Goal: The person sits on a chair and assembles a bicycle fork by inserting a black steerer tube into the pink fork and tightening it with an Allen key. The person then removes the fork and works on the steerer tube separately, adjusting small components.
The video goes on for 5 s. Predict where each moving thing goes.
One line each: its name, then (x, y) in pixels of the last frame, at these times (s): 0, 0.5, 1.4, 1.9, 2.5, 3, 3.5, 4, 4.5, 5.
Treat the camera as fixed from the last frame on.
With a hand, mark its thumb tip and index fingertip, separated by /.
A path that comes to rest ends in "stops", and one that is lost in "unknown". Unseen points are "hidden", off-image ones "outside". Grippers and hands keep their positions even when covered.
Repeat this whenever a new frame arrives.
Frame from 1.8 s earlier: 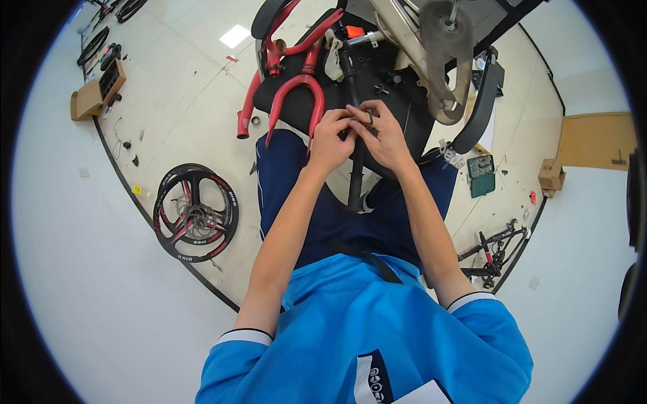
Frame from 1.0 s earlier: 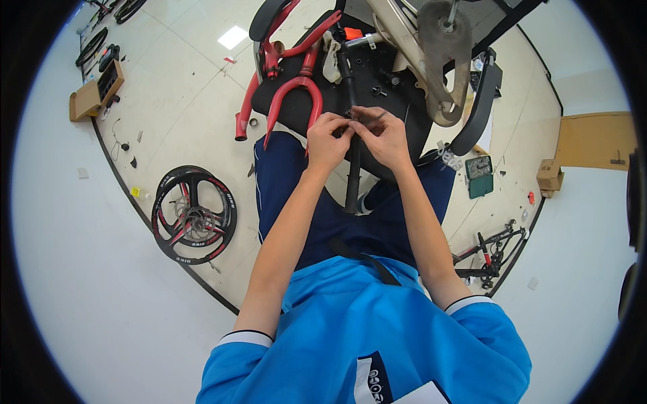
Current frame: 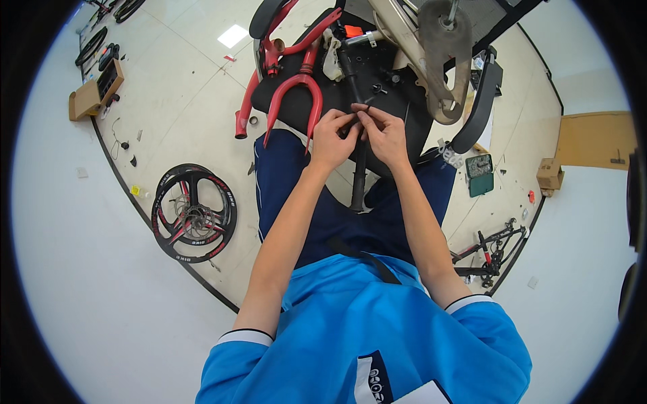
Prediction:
small Allen key: (368, 103) (373, 107) (410, 114) stops
left hand: (359, 125)/(355, 116) (359, 125)/(355, 118) (359, 124)/(357, 117) (361, 133)/(356, 122) (355, 127)/(346, 117) (352, 127)/(343, 121) (350, 129)/(347, 122) (350, 126)/(338, 126) (352, 130)/(347, 121) (343, 113)/(339, 108)
right hand: (359, 114)/(354, 107) (366, 115)/(364, 110) (368, 114)/(375, 125) (364, 128)/(369, 126) (365, 125)/(372, 128) (361, 129)/(364, 123) (365, 128)/(364, 122) (365, 103)/(364, 106) (356, 113)/(365, 116) (355, 112)/(363, 110)

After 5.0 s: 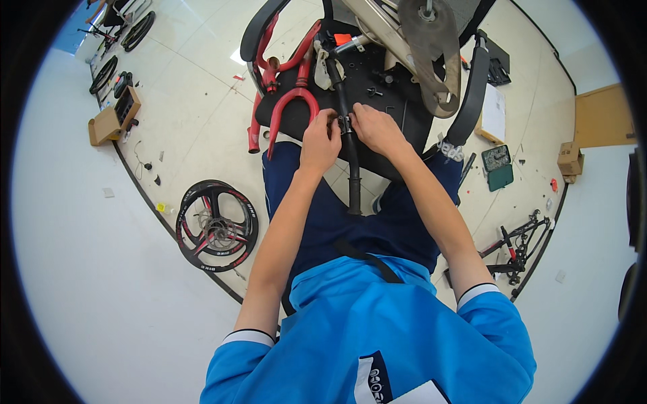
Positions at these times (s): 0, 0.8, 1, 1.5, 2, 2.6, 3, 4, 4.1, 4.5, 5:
black handlebar tube: (346, 125) (352, 123) (352, 123) (352, 123) (354, 124) (362, 129) (376, 131) (394, 130) (392, 125) (356, 138) (362, 139)
black stem clamp faceplate: (345, 124) (352, 121) (352, 121) (352, 121) (350, 119) (383, 92) (398, 115) stops
left hand: (338, 120)/(334, 115) (361, 131)/(360, 122) (378, 147)/(377, 135) (350, 160)/(344, 151) (347, 142)/(345, 124) (355, 142)/(347, 126) (356, 143)/(347, 126) (356, 139)/(346, 123) (356, 139)/(346, 123) (351, 142)/(345, 124) (359, 146)/(351, 125)
right hand: (351, 117)/(360, 115) (379, 118)/(370, 122) (389, 131)/(378, 137) (373, 110)/(376, 103) (342, 125)/(362, 118) (370, 92)/(380, 97) (375, 125)/(386, 115) (383, 134)/(393, 126) (380, 125)/(388, 115) (351, 142)/(357, 124) (358, 142)/(365, 131)

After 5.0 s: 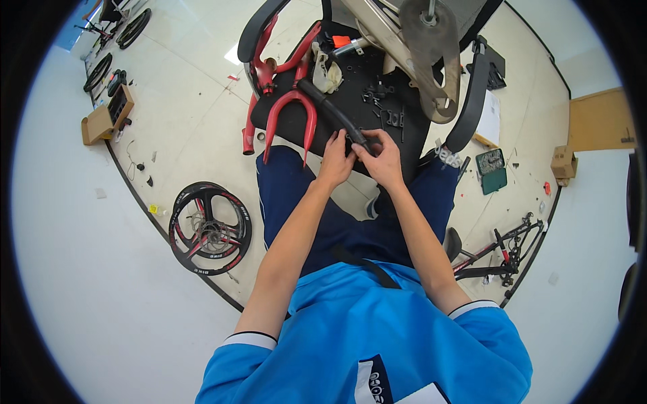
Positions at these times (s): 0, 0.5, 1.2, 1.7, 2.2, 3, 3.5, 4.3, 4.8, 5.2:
black stem clamp faceplate: (394, 119) (394, 119) (380, 123) (356, 137) (357, 140) (358, 139) (361, 143) (355, 138) stops
left hand: (355, 150)/(348, 129) (354, 135)/(358, 131) (358, 132)/(359, 134) (351, 133)/(356, 134) (340, 127)/(358, 130) (343, 128)/(357, 134) (357, 133)/(360, 134) (344, 132)/(342, 132) (343, 134)/(342, 132) (351, 136)/(345, 134)
right hand: (356, 147)/(362, 136) (359, 155)/(361, 137) (386, 122)/(387, 119) (366, 136)/(368, 134) (361, 141)/(367, 138) (356, 153)/(364, 133) (355, 155)/(363, 134) (366, 145)/(363, 139) stops

